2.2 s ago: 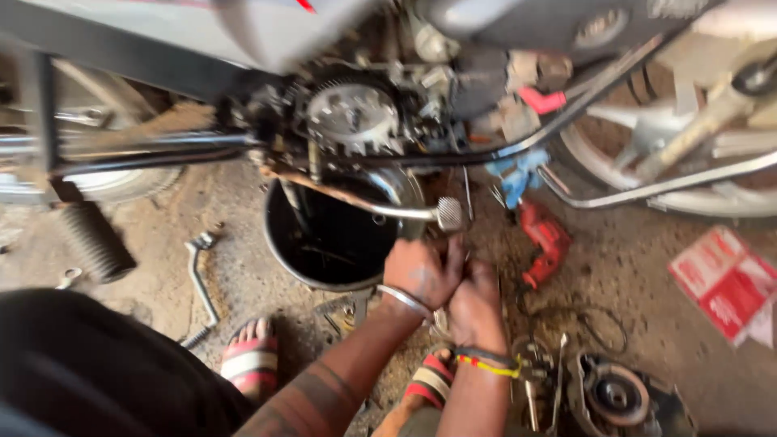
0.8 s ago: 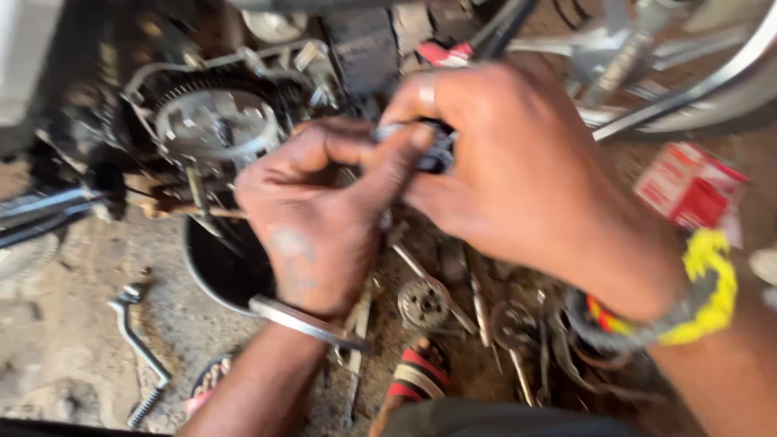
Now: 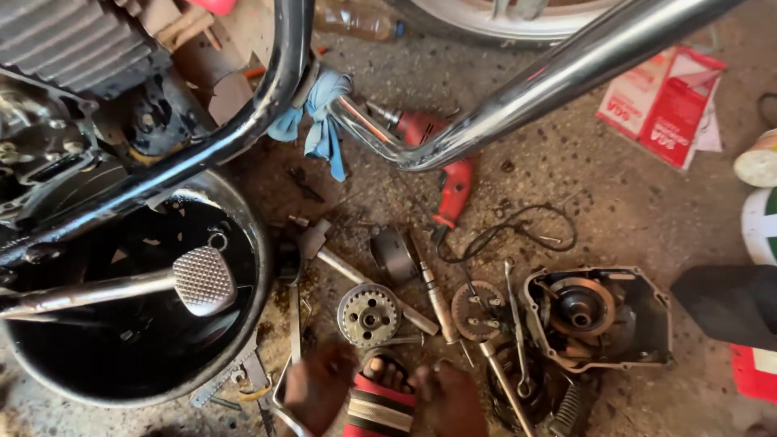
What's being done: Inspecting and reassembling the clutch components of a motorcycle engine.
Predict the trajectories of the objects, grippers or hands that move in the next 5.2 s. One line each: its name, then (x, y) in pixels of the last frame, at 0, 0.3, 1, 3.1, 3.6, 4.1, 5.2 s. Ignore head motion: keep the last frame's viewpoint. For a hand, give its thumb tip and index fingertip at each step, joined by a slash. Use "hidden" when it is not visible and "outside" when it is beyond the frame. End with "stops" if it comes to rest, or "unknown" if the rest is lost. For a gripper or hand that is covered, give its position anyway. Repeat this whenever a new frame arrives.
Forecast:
splined metal clutch hub: (369, 316) (369, 317) (267, 346) hidden outside hidden hidden
clutch pressure plate with four posts: (481, 312) (481, 312) (481, 312) (460, 303) (510, 303) hidden outside
left hand: (356, 358)/(355, 349) (365, 329)/(335, 282) (291, 362)/(275, 338) unknown
right hand: (419, 369)/(413, 381) (431, 363)/(423, 358) (398, 344)/(394, 338) (473, 313)/(469, 300) (558, 323)/(520, 270) unknown

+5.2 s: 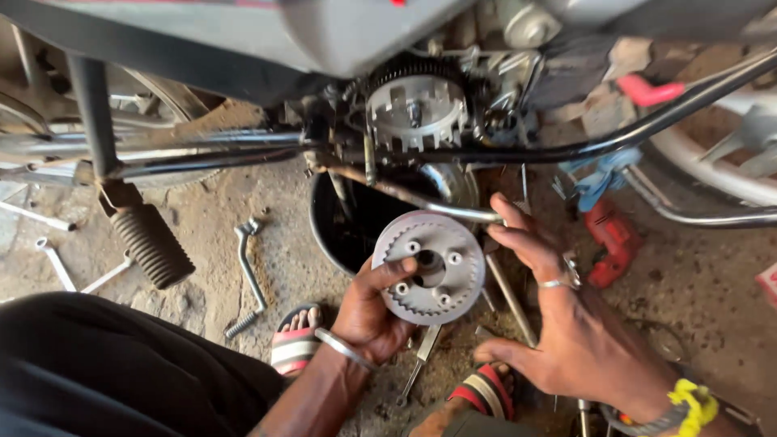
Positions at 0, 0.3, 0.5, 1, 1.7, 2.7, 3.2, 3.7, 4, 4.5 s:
splined metal clutch hub: hidden hidden hidden (429, 256) (430, 257) (440, 271) (433, 273) (453, 282) (462, 283) (464, 282)
clutch pressure plate with four posts: (427, 267) (448, 282) (453, 287) (554, 292) (476, 288) (492, 280) (488, 285) (482, 285) (501, 289) (504, 287)
left hand: (412, 264)/(424, 231) (429, 278)/(452, 252) (436, 283)/(451, 253) (392, 236)/(431, 224) (387, 239)/(440, 226) (420, 304)/(441, 211) (408, 293)/(437, 210) (435, 310)/(451, 222) (474, 325)/(446, 223) (479, 333)/(449, 226)
right hand: (477, 347)/(500, 226) (461, 349)/(492, 229) (464, 357)/(481, 231) (607, 318)/(621, 170) (438, 345)/(499, 225) (482, 349)/(503, 216) (471, 363)/(503, 216) (460, 348)/(505, 208) (487, 359)/(493, 218) (500, 359)/(494, 218)

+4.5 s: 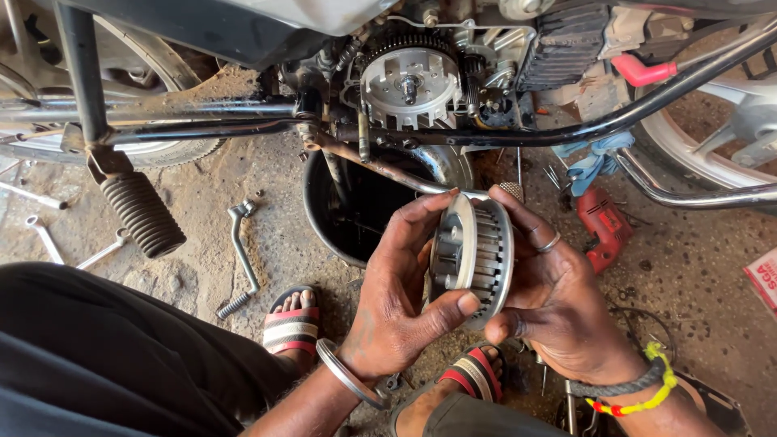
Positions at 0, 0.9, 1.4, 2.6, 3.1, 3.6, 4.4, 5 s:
splined metal clutch hub: (464, 256) (458, 252) (440, 248) (464, 261) (488, 280) (488, 281) (443, 256) (482, 266)
clutch pressure plate with four posts: (504, 261) (503, 263) (516, 260) (521, 282) (535, 289) (537, 290) (554, 267) (533, 285)
left hand: (478, 304)/(449, 200) (470, 302)/(430, 195) (419, 265)/(417, 186) (448, 267)/(446, 208) (509, 331)/(464, 216) (518, 332)/(459, 217) (426, 269)/(413, 187) (478, 321)/(444, 199)
right hand: (498, 331)/(494, 196) (499, 335)/(507, 192) (499, 336)/(533, 196) (494, 341)/(538, 246) (482, 333)/(540, 215) (483, 329)/(544, 217) (537, 356)/(564, 184) (580, 335)/(521, 220)

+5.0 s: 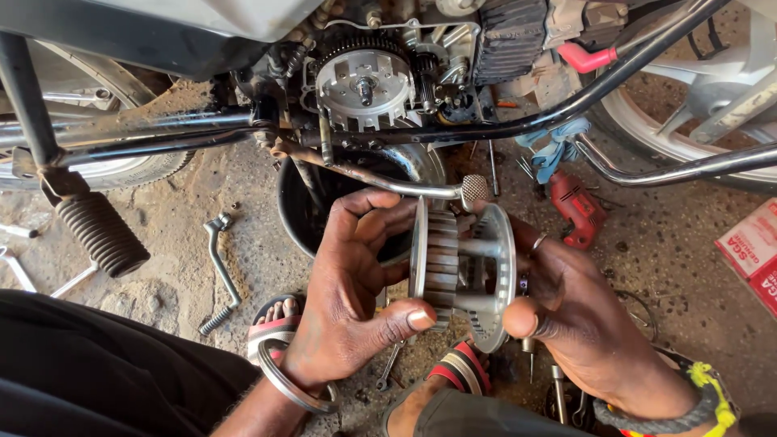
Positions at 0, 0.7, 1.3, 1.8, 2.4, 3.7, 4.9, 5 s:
splined metal clutch hub: (436, 262) (452, 282) (453, 284) (452, 284) (449, 283) (457, 289) (475, 278) (470, 281)
clutch pressure plate with four posts: (492, 277) (492, 288) (498, 288) (495, 289) (489, 288) (508, 285) hidden hidden
left hand: (429, 316)/(398, 199) (459, 346)/(422, 211) (463, 352)/(419, 215) (461, 343)/(425, 221) (460, 339)/(424, 226) (479, 380)/(425, 231) (443, 299)/(445, 274) (442, 289)/(435, 258)
right hand: (529, 322)/(481, 214) (516, 300)/(454, 239) (522, 303)/(462, 263) (519, 288)/(462, 261) (507, 289)/(454, 253) (526, 303)/(460, 240) (523, 304)/(455, 214) (516, 310)/(452, 211)

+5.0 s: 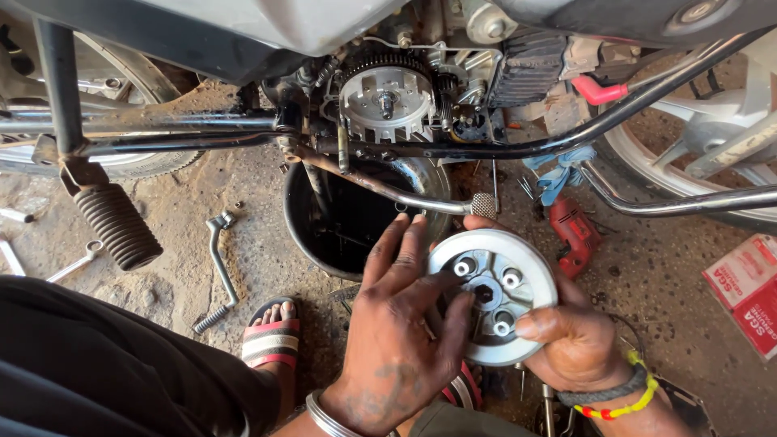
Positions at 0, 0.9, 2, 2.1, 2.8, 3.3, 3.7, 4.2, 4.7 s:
splined metal clutch hub: (489, 295) (558, 258) (428, 281) (422, 283) (417, 271) (401, 262) (381, 278) (421, 261) (530, 218)
clutch pressure plate with four posts: hidden hidden hidden hidden hidden hidden hidden (357, 250) (380, 240)
left hand: (463, 301)/(458, 271) (375, 229)/(390, 227) (402, 237)/(437, 239) (386, 238)/(437, 240) (383, 226)/(427, 231) (337, 218)/(417, 217) (317, 224)/(414, 216) (291, 205)/(407, 202) (288, 189)/(398, 179)
right hand: (536, 325)/(471, 226) (593, 259)/(571, 218) (679, 386)/(668, 371) (614, 399)/(610, 385) outside (563, 315)/(564, 279) (387, 353)/(356, 207) (393, 349)/(370, 190) (530, 236)/(506, 164)

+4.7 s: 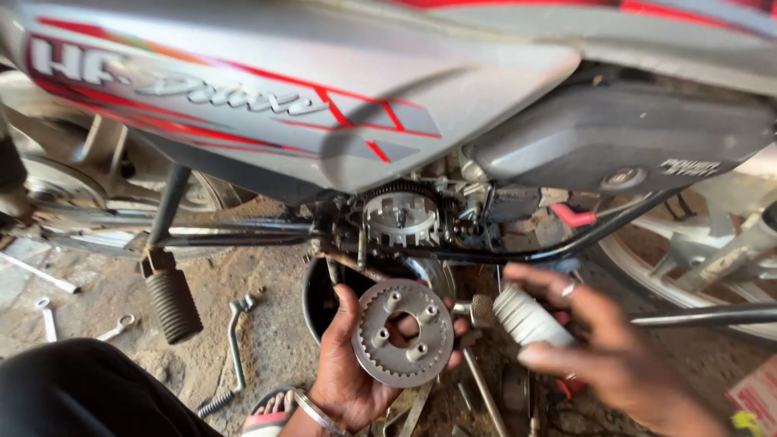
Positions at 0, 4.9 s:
splined metal clutch hub: (532, 322) (509, 315)
right hand: (531, 339)/(511, 271) (544, 285)/(476, 268)

